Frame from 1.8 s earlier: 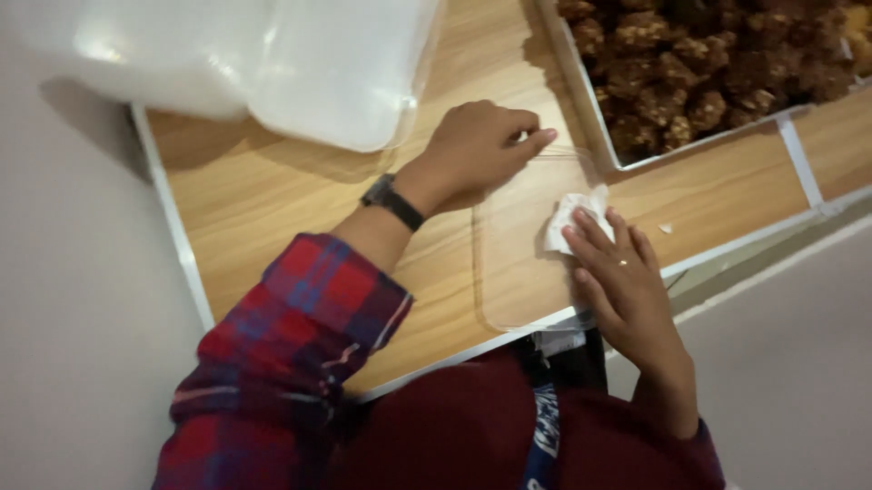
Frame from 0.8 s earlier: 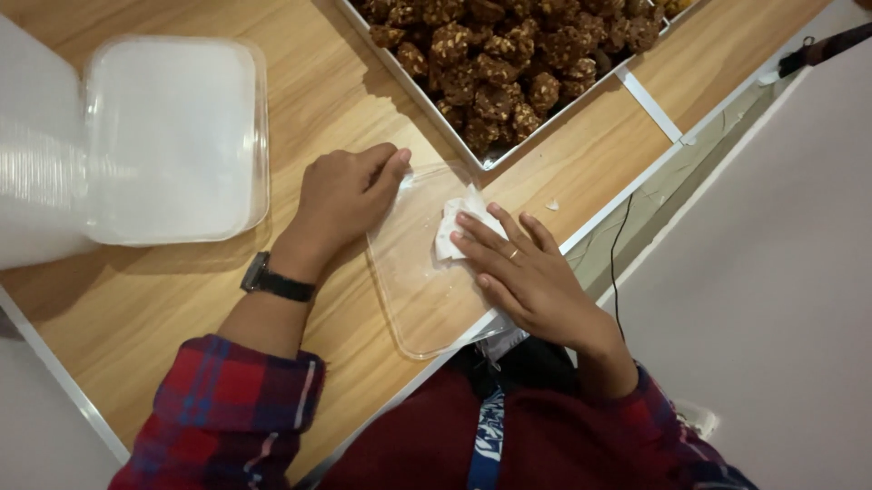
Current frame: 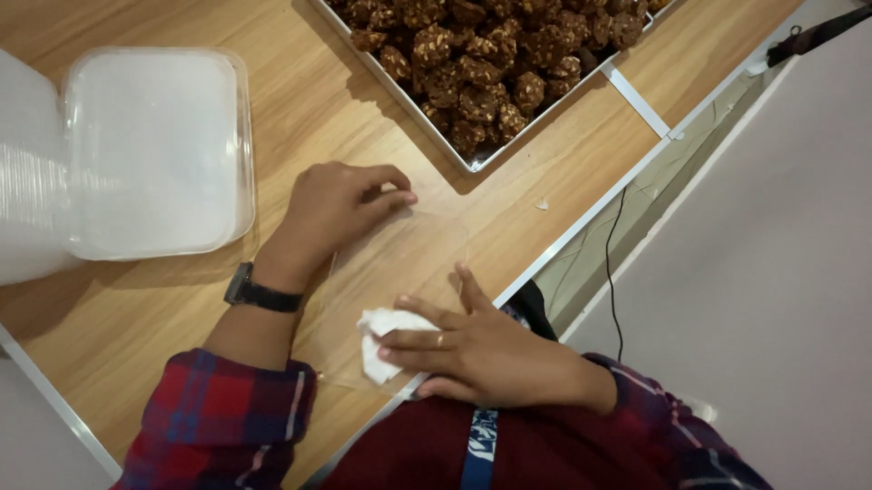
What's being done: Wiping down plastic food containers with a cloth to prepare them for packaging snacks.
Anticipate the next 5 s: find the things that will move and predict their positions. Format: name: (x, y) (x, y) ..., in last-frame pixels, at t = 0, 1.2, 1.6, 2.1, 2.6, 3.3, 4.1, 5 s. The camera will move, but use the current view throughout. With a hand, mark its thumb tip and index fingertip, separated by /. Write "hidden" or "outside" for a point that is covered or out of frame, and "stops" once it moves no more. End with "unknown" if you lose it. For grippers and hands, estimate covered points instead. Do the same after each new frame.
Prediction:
crumpled white tissue: (392, 343) (443, 212) (445, 216) (369, 313) (456, 245) (415, 261) (418, 294) (404, 320)
clear plastic lid: (388, 293) (404, 287) (409, 290) (418, 292) (408, 291) (418, 285) (421, 281) (428, 284)
left hand: (413, 195)/(404, 199) (421, 194)/(433, 196) (427, 198)/(432, 200) (428, 193)/(436, 201) (425, 194)/(434, 203) (426, 192)/(433, 198) (399, 204)/(437, 194) (417, 193)/(442, 197)
right hand: (420, 385)/(383, 350) (428, 260)/(428, 217) (435, 264)/(433, 225) (376, 405)/(369, 323) (450, 317)/(433, 257) (414, 347)/(408, 267) (443, 334)/(413, 300) (428, 353)/(395, 325)

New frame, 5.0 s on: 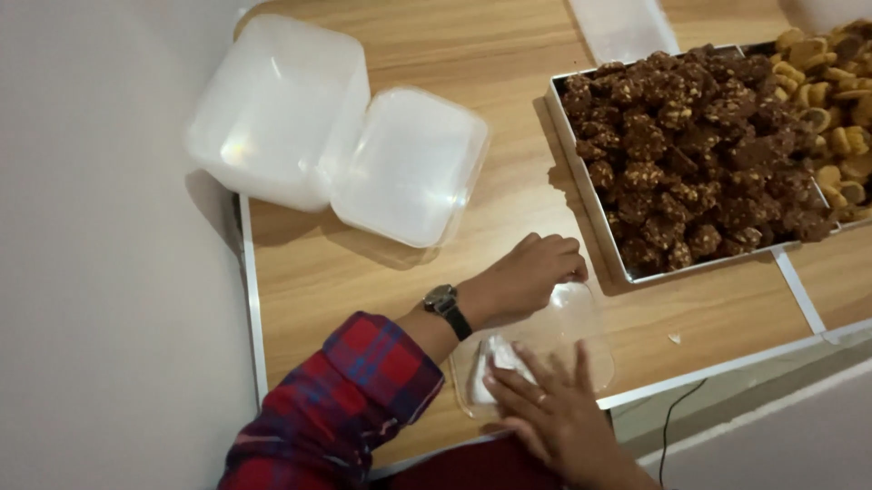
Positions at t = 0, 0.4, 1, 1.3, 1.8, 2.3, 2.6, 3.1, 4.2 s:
crumpled white tissue: (499, 370) (503, 350) (510, 361) (555, 313) (572, 291) (570, 326) (650, 316) (624, 313) hidden
clear plastic lid: (534, 350) (531, 343) (535, 336) (534, 331) (549, 277) (560, 255) (544, 243) (560, 271) (374, 167)
left hand: (558, 271)/(579, 284) (567, 270)/(581, 279) (576, 262)/(579, 269) (566, 252)/(573, 259) (495, 223)/(531, 209) (551, 202)/(538, 207) (522, 147)/(505, 168) (554, 175)/(538, 191) (400, 73)/(437, 94)
right hand: (504, 411)/(493, 370) (518, 384)/(505, 353) (520, 396)/(504, 366) (521, 374)/(528, 322) (567, 345)/(554, 303) (552, 361)/(559, 343) (651, 352)/(639, 334) (630, 334)/(635, 320) (479, 361)/(473, 354)

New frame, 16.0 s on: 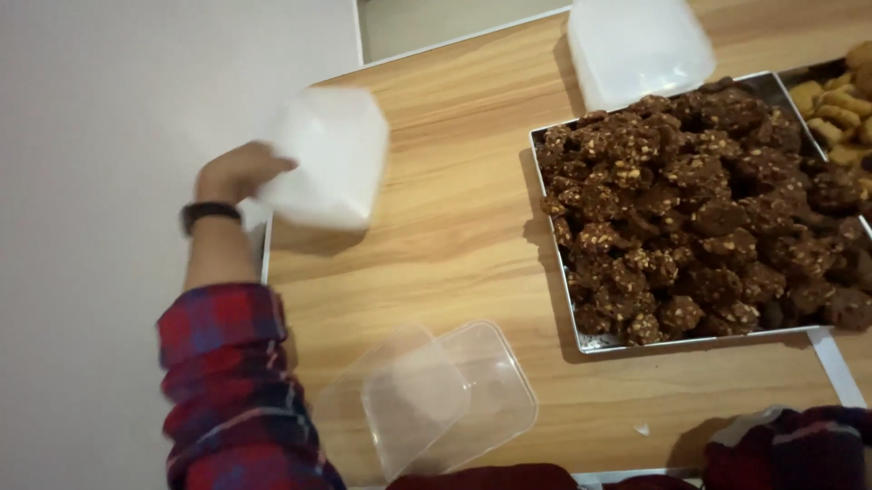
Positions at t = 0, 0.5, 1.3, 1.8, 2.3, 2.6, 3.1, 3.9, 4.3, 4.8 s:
crumpled white tissue: hidden hidden (554, 421) (415, 309) (471, 246) (470, 237) (416, 287) (452, 253) (415, 252) (413, 246)
stack of plastic containers: (324, 157) (508, 52) (503, 148) stops
clear plastic container: (392, 404) (392, 404) (392, 404) (410, 302) (472, 280) (471, 270) (450, 310) (430, 281) (409, 252) (447, 274)
left hand: (305, 168)/(286, 163) (471, 59)/(454, 39) (424, 342)/(424, 290) (400, 257)/(393, 234) (400, 267)/(409, 256) (404, 272)/(409, 254) (395, 270)/(409, 276) (381, 236)/(383, 237) (374, 225)/(385, 198) (429, 267)/(399, 208)

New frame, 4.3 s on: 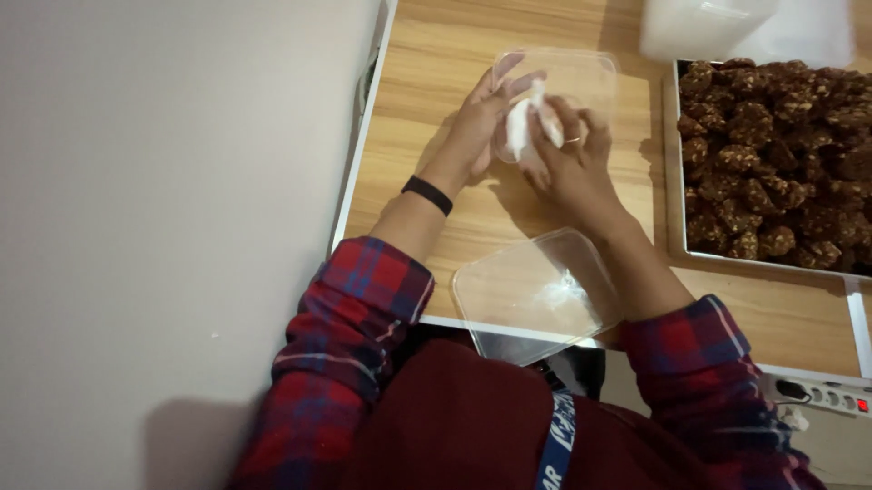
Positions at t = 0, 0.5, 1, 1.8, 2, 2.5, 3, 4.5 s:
crumpled white tissue: (530, 122) (522, 120) (554, 121) (514, 134) (558, 119) (560, 112) (556, 111) (542, 162)
clear plastic container: (555, 108) (571, 146) (562, 146) (565, 144) (562, 144) (560, 144) (564, 146) (545, 120)
left hand: (509, 76)/(522, 56) (530, 146)/(520, 77) (531, 135)/(529, 87) (505, 97)/(527, 83) (509, 98)/(529, 90) (508, 98)/(525, 88) (505, 93)/(523, 85) (473, 94)/(494, 85)
right hand: (523, 170)/(530, 114) (528, 156)/(535, 111) (534, 160)/(542, 143) (512, 170)/(512, 165) (545, 148)/(550, 112) (553, 138)/(548, 118) (551, 137)/(541, 105) (541, 190)/(527, 151)

